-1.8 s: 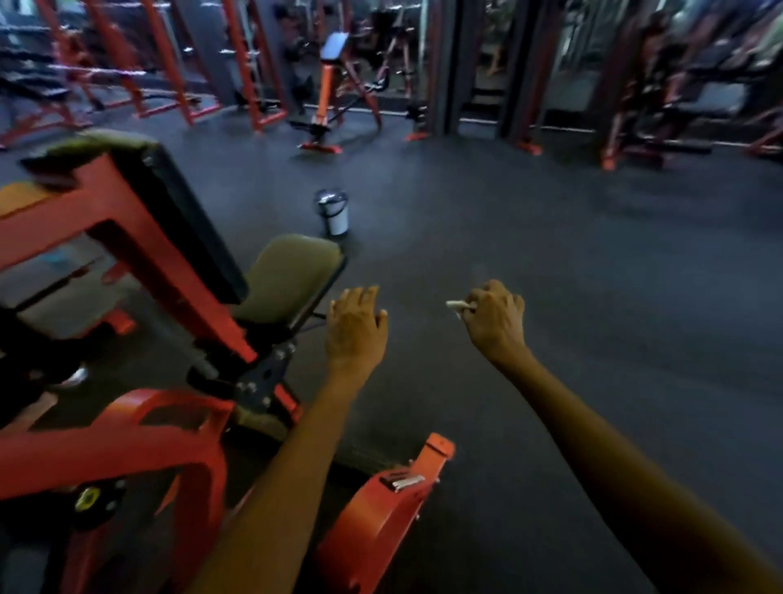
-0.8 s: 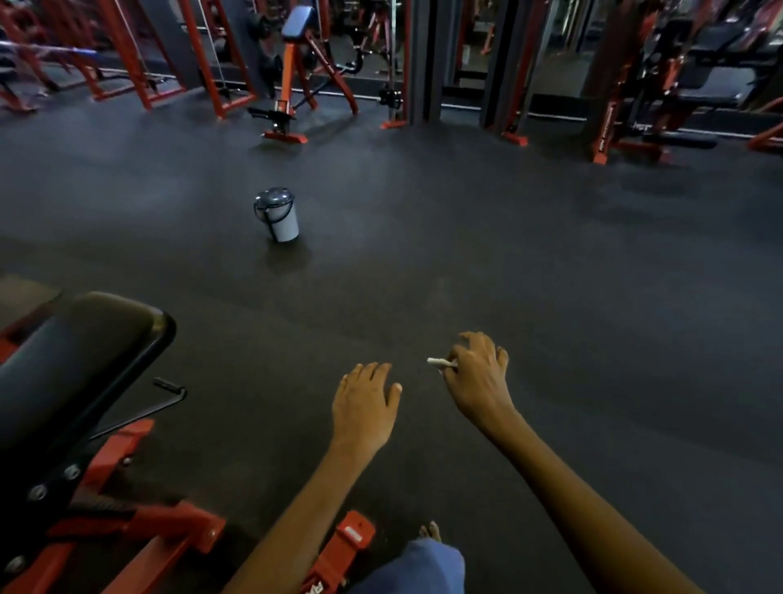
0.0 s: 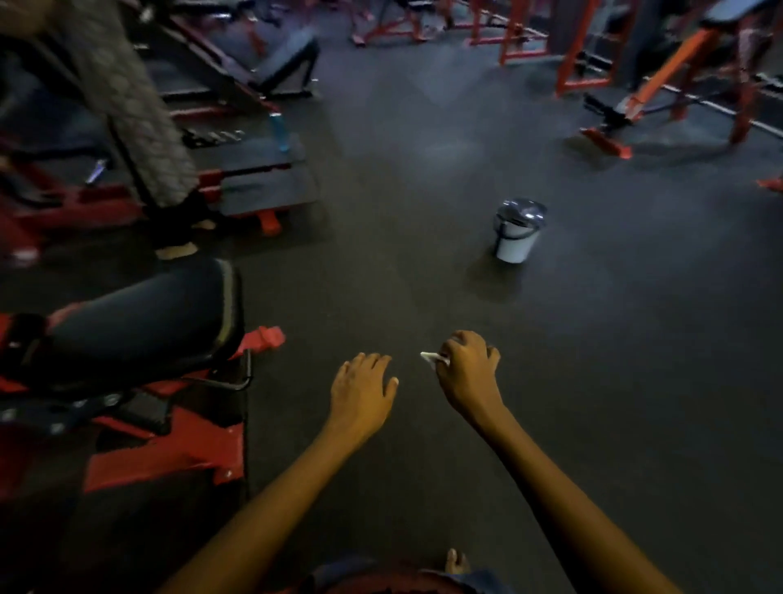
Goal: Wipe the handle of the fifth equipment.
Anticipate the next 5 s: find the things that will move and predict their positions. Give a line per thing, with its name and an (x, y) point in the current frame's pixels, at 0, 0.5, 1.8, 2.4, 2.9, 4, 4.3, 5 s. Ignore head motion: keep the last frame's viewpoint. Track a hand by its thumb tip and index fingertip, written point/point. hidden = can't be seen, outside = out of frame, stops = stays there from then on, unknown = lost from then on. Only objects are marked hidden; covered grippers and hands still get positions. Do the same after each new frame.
white wipe: (433, 358) (363, 232) (133, 130) outside outside outside outside outside
left hand: (395, 374)/(387, 348) (352, 260)/(337, 252) (146, 153)/(126, 159) outside outside outside outside outside
right hand: (434, 359)/(447, 370) (365, 234)/(368, 233) (137, 129)/(127, 128) outside outside outside outside outside

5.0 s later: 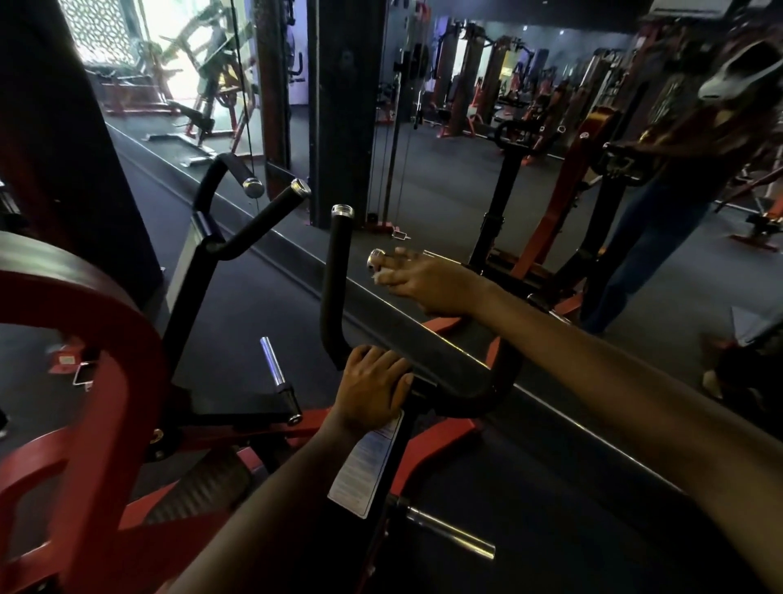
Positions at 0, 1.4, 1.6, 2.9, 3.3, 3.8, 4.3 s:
white wipe: (380, 272) (463, 306) (520, 308) (482, 304) (457, 387) (488, 321) (429, 425)
right hand: (417, 288)/(390, 284) (465, 284)/(457, 298) (517, 296)/(506, 305) (519, 342)/(481, 304) (459, 421)/(445, 393) (512, 305)/(494, 303) (425, 420)/(431, 403)

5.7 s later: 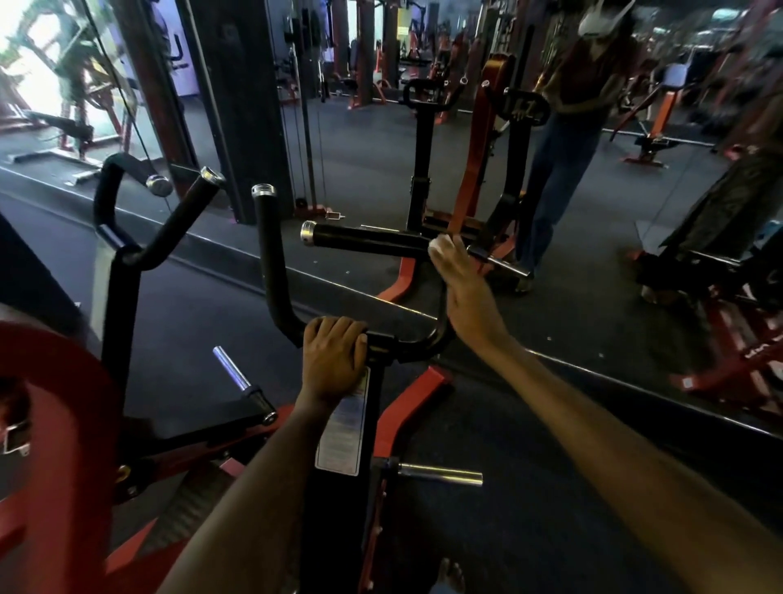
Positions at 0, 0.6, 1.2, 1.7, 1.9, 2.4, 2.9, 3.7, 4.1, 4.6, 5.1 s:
white wipe: (440, 249) (443, 293) (433, 239) (417, 361) (469, 268) (456, 340) (336, 298) (259, 250) (256, 257) (252, 265) (247, 274)
left hand: (359, 331)/(361, 330) (359, 331)/(361, 331) (359, 332)/(361, 332) (358, 332)/(360, 331) (357, 333)/(358, 331) (360, 346)/(356, 328) (284, 354)/(273, 329) (50, 335)/(5, 349) (1, 310)/outside outside outside
right hand: (457, 278)/(437, 245) (469, 320)/(438, 298) (444, 244)/(422, 234) (416, 360)/(413, 346) (469, 270)/(458, 255) (445, 359)/(448, 326) (335, 314)/(335, 277) (263, 259)/(247, 246) (250, 228)/(244, 224) (253, 237)/(246, 231) (243, 279)/(248, 278)

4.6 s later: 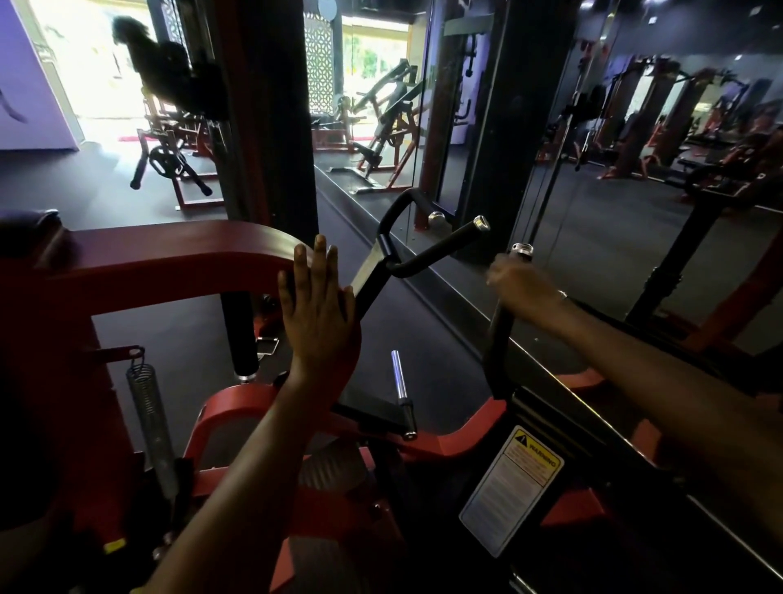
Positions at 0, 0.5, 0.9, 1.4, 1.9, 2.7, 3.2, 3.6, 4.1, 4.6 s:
white wipe: (490, 309) (485, 315) (520, 311) (504, 264) (498, 280) (502, 320) (535, 346) (513, 353) (494, 301) (505, 284)
left hand: (339, 280)/(320, 241) (339, 281)/(322, 246) (337, 282)/(321, 249) (338, 287)/(323, 251) (340, 289)/(325, 253) (340, 288)/(327, 253) (339, 291)/(327, 254) (341, 292)/(327, 256) stops
right hand: (500, 285)/(494, 278) (482, 319)/(482, 319) (515, 312)/(517, 314) (518, 280)/(508, 256) (507, 291)/(505, 285) (503, 339)/(514, 308) (535, 334)/(523, 337) (500, 372)/(501, 381) (507, 312)/(504, 304) (508, 259)/(512, 258)

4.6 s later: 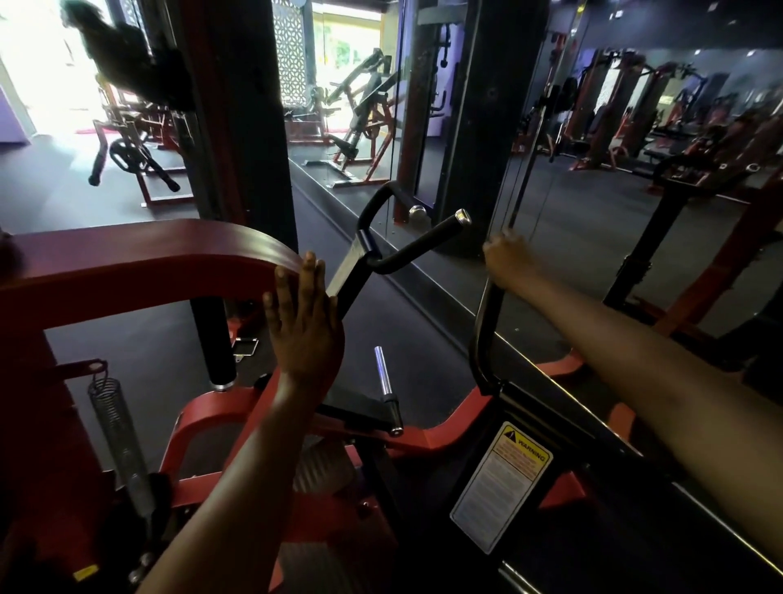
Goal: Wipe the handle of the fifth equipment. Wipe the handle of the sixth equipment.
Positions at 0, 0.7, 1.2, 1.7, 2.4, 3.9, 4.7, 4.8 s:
white wipe: (489, 279) (504, 252) (486, 300) (466, 354) (531, 334) (233, 435) hidden hidden
left hand: (325, 297)/(308, 258) (325, 295)/(306, 259) (326, 299)/(309, 261) (325, 299)/(308, 261) (325, 297)/(308, 260) (161, 520)/(96, 504) unknown
right hand: (491, 253)/(495, 252) (507, 260)/(505, 250) (460, 311)/(482, 314) (466, 355)/(467, 362) (528, 337)/(519, 330) (222, 434)/(240, 427) unknown

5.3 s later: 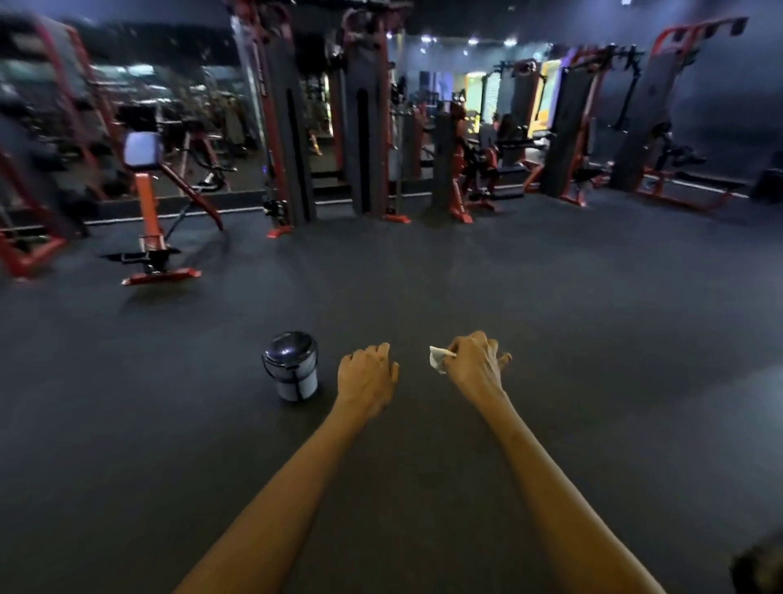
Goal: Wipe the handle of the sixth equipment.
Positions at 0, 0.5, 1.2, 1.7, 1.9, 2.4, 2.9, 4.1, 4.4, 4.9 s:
white wipe: (439, 358) (398, 245) (382, 187) (371, 164) (367, 160) (368, 149) (377, 139) (401, 124) (404, 118) (399, 117)
left hand: (397, 365)/(386, 346) (376, 242)/(370, 239) (365, 187)/(361, 192) (360, 161)/(356, 165) (357, 158)/(354, 161) (358, 147)/(357, 149) (369, 138)/(368, 140) (390, 123)/(389, 123) (395, 118)/(392, 115) (396, 121)/(394, 118)
right hand: (449, 359)/(450, 356) (401, 242)/(406, 246) (386, 185)/(387, 187) (373, 162)/(374, 164) (369, 158)/(370, 159) (369, 147)/(370, 148) (380, 138)/(379, 139) (402, 123)/(402, 124) (404, 119)/(404, 117) (402, 122)/(399, 116)

